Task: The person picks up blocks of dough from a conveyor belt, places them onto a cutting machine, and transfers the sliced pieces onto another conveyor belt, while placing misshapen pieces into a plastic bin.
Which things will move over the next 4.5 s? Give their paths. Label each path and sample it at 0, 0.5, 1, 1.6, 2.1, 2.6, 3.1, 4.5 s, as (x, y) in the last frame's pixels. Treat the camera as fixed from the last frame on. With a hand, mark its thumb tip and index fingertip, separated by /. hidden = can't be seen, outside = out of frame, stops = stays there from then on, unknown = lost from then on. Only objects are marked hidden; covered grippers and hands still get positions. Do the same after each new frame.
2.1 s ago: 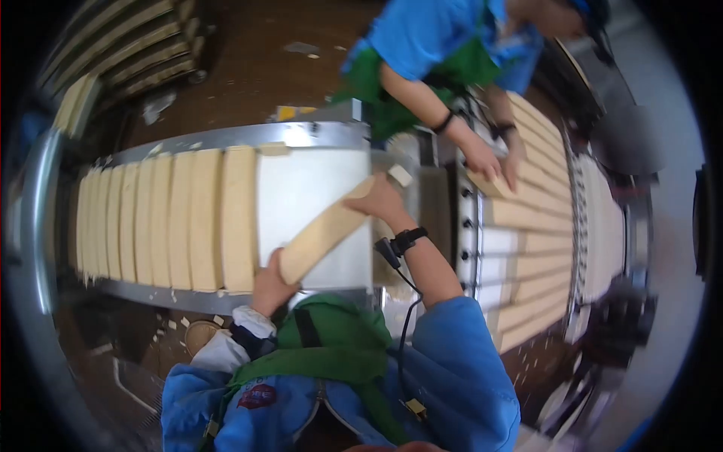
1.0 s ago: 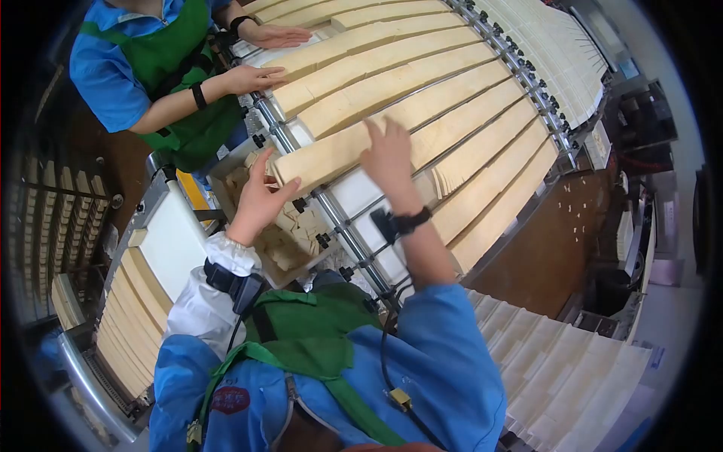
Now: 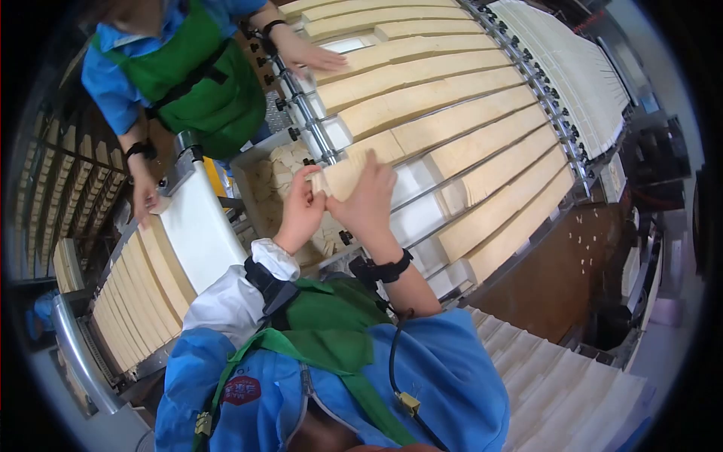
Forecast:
long sliced dough block: (373, 156) (389, 131) (389, 131) (389, 131) hidden hidden hidden hidden
small dough end piece: (319, 184) (346, 206) (274, 208) hidden hidden hidden hidden hidden
long sliced dough block: (152, 282) (152, 282) (152, 282) (152, 282) (175, 274) (176, 278) (205, 255) (383, 240)
left hand: (324, 193)/(320, 167) (339, 209)/(338, 185) (259, 221)/(245, 199) (197, 312)/(181, 306) (192, 324)/(179, 313) (187, 323)/(177, 311) (203, 307)/(181, 287) (349, 278)/(342, 245)
right hand: (332, 194)/(375, 153) (402, 194)/(434, 165) (400, 179)/(435, 152) (300, 178)/(300, 142) (144, 258)/(136, 239) (142, 249)/(140, 228) (203, 241)/(192, 196) (431, 186)/(459, 190)

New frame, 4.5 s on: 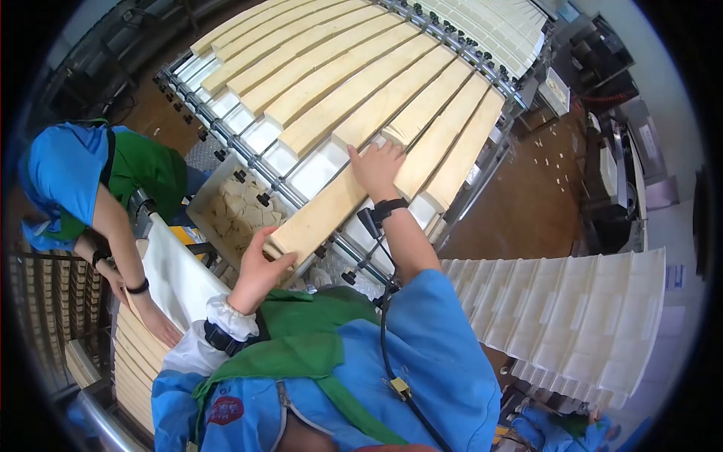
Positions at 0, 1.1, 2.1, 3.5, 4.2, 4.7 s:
long sliced dough block: (323, 215) (333, 202) (359, 171) hidden hidden hidden
long sliced dough block: (156, 342) (156, 342) (156, 342) (171, 312) (211, 274) (387, 267)
left hand: (294, 254)/(279, 228) (299, 237)/(292, 203) (216, 302)/(204, 289) (186, 350)/(176, 341) (196, 316)/(176, 298) (357, 324)/(347, 285)
right hand: (349, 150)/(380, 145) (312, 230)/(330, 190) (367, 200)/(385, 164) (136, 291)/(131, 269) (230, 250)/(213, 234) (427, 241)/(413, 213)

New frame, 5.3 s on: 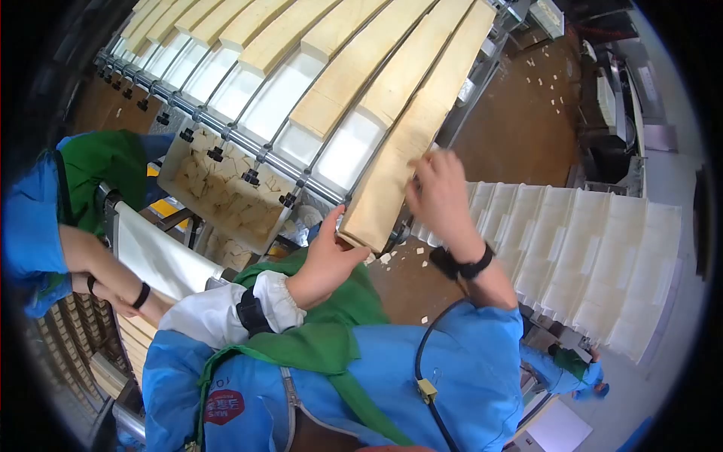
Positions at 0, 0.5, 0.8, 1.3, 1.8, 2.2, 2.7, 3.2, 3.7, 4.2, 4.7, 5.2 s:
long sliced dough block: (392, 179) (386, 185) (403, 157) (418, 105) (418, 105) (418, 105) hidden hidden hidden hidden hidden hidden
short stack of dough slices: hidden (372, 212) (375, 205) (364, 134) hidden hidden hidden hidden hidden hidden hidden hidden
small dough end piece: hidden (351, 243) (353, 247) (229, 210) hidden hidden hidden hidden hidden hidden hidden hidden
long sliced dough block: (175, 306) (175, 306) (175, 306) (175, 306) (175, 306) (175, 306) (188, 268) (185, 271) (188, 259) (179, 261) (159, 267) (206, 255)
left hand: (366, 249)/(344, 209) (352, 245)/(334, 219) (347, 250)/(336, 213) (220, 221)/(197, 194) (191, 297)/(185, 286) (199, 329)/(188, 330) (192, 337)/(183, 328) (191, 339)/(179, 325) (184, 316)/(170, 308) (177, 299)/(162, 304) (151, 306)/(126, 322) (158, 273)/(124, 279)
right hand: (415, 182)/(414, 162) (372, 236)/(387, 190) (373, 233)/(385, 165) (341, 163)/(363, 107) (301, 146)/(300, 93) (154, 308)/(135, 300) (148, 312)/(131, 298) (139, 307)/(131, 297) (140, 279)/(131, 257) (151, 256)/(134, 263) (114, 258)/(93, 274) (174, 203)/(136, 217)

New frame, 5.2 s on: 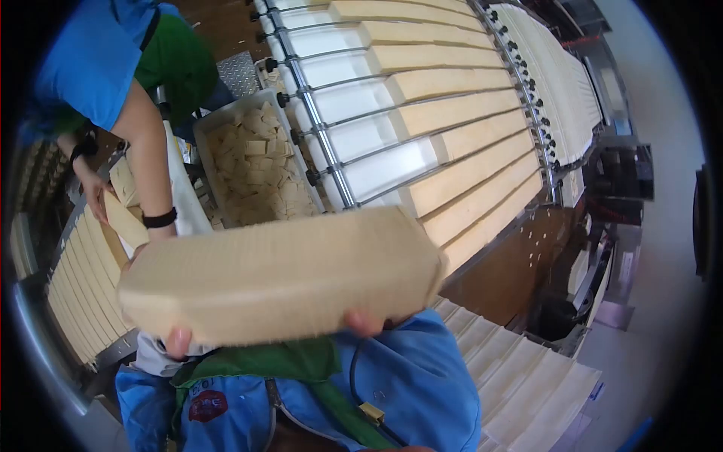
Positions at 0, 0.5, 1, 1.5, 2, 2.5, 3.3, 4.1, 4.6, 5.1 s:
long sliced dough block: (282, 279) (381, 180) (414, 168) (400, 169) hidden hidden hidden hidden hidden hidden
small dough end piece: hidden hidden (366, 177) (343, 187) hidden hidden hidden hidden hidden hidden
long sliced dough block: (116, 259) (116, 259) (116, 259) (116, 259) (116, 259) (148, 241) (170, 217) (307, 155) (332, 145) (336, 143)
left hand: (208, 259)/(180, 251) (351, 217)/(336, 171) (376, 184)/(360, 151) (339, 192)/(324, 172) (171, 300)/(152, 296) (153, 306)/(144, 294) (165, 285)/(138, 264) (254, 204)/(236, 165) (308, 181)/(290, 127) (286, 158)/(266, 136)
right hand: (324, 240)/(325, 250) (402, 186)/(401, 142) (405, 176)/(428, 153) (361, 190)/(370, 172) (213, 206)/(207, 186) (102, 226)/(95, 202) (144, 176)/(161, 142) (365, 150)/(363, 110) (370, 124)/(401, 109) (334, 155)/(356, 144)

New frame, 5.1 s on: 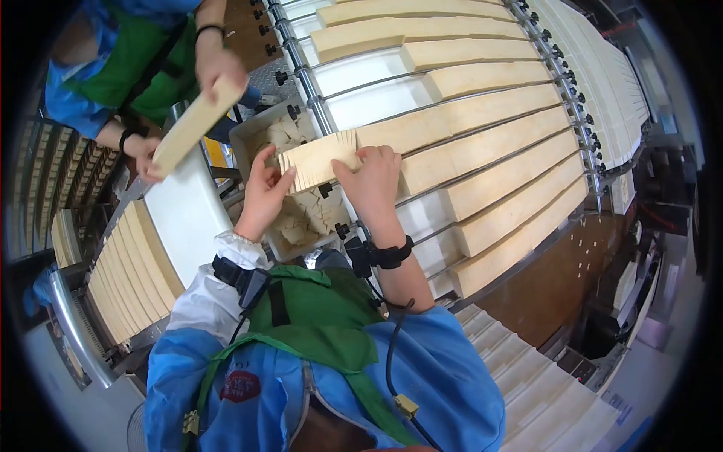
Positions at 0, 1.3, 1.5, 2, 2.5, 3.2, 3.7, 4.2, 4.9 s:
long sliced dough block: (345, 151) (397, 131) (397, 131) (397, 131) hidden hidden hidden hidden hidden
small dough end piece: (287, 172) (352, 98) (279, 95) hidden hidden hidden hidden hidden hidden
long sliced dough block: (152, 254) (152, 254) (152, 254) (152, 254) (185, 238) (214, 224) (270, 237) (366, 241) (371, 232)
left hand: (292, 170)/(276, 148) (340, 98)/(346, 83) (260, 98)/(247, 80) (198, 294)/(180, 286) (185, 304)/(175, 285) (193, 286)/(172, 260) (222, 275)/(209, 241) (320, 308)/(320, 262) (329, 261)/(323, 232)
right hand: (338, 165)/(363, 152) (319, 185)/(329, 153) (314, 168)/(332, 139) (198, 210)/(189, 184) (141, 227)/(134, 207) (187, 193)/(197, 162) (298, 239)/(289, 212) (428, 232)/(416, 200) (367, 267)/(393, 252)

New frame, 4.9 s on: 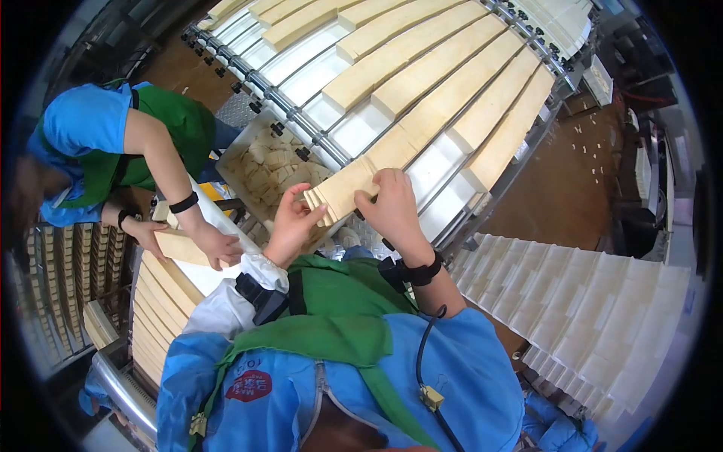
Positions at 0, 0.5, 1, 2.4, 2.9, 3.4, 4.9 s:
long sliced dough block: (359, 177) (385, 155) (405, 139) (405, 139) (405, 139) hidden hidden
short stack of dough slices: (338, 194) (349, 181) (460, 203) (463, 180) hidden hidden hidden
small dough end piece: (315, 206) (322, 208) (363, 223) (295, 201) hidden hidden hidden
long sliced dough block: (175, 285) (175, 285) (175, 285) (175, 285) (175, 285) (200, 261) (286, 89)
left hand: (323, 205)/(311, 185) (325, 214)/(321, 184) (358, 228)/(361, 197) (268, 213)/(246, 191) (231, 305)/(211, 302) (215, 313)/(207, 300) (252, 111)/(222, 90)
right hand: (359, 195)/(378, 174) (341, 205)/(368, 148) (454, 225)/(483, 178) (443, 199)/(474, 162) (206, 256)/(185, 241) (162, 255)/(151, 237) (315, 56)/(331, 39)

